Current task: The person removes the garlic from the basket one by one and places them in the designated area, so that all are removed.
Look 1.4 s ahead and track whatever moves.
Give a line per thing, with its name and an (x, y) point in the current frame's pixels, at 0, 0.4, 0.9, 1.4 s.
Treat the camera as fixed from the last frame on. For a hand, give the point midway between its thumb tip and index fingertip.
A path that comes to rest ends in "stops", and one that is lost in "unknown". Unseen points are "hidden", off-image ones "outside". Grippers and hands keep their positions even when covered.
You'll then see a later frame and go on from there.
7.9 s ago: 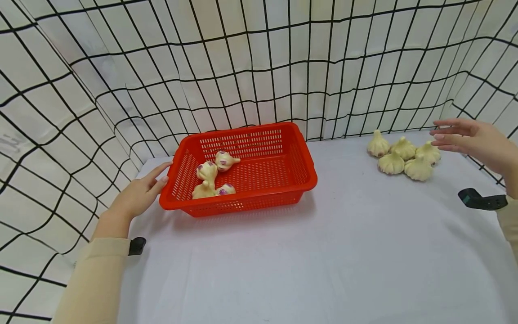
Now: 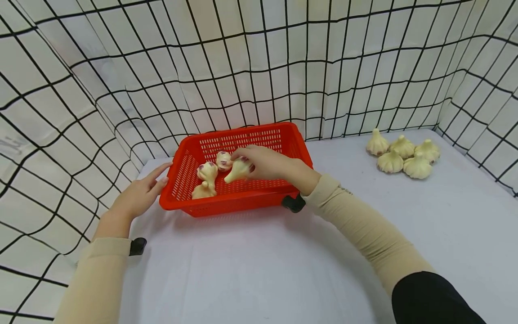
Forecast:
purple-streaked garlic bulb: hidden (251, 162) (281, 155) (337, 148)

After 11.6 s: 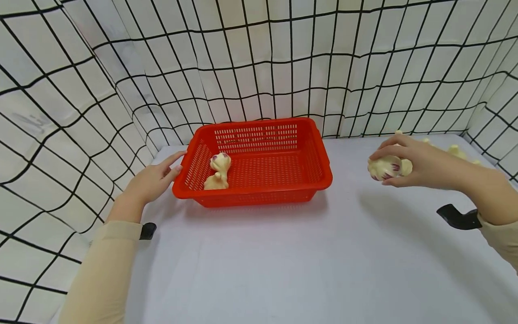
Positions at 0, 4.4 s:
purple-streaked garlic bulb: (387, 167) (421, 188)
right hand: (361, 174) (351, 143)

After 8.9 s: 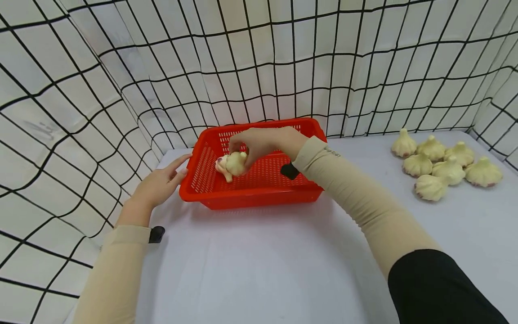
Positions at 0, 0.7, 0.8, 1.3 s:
cream-white garlic bulb: (236, 163) (258, 147) (263, 147) (298, 145)
right hand: (224, 165) (246, 149) (252, 148) (285, 146)

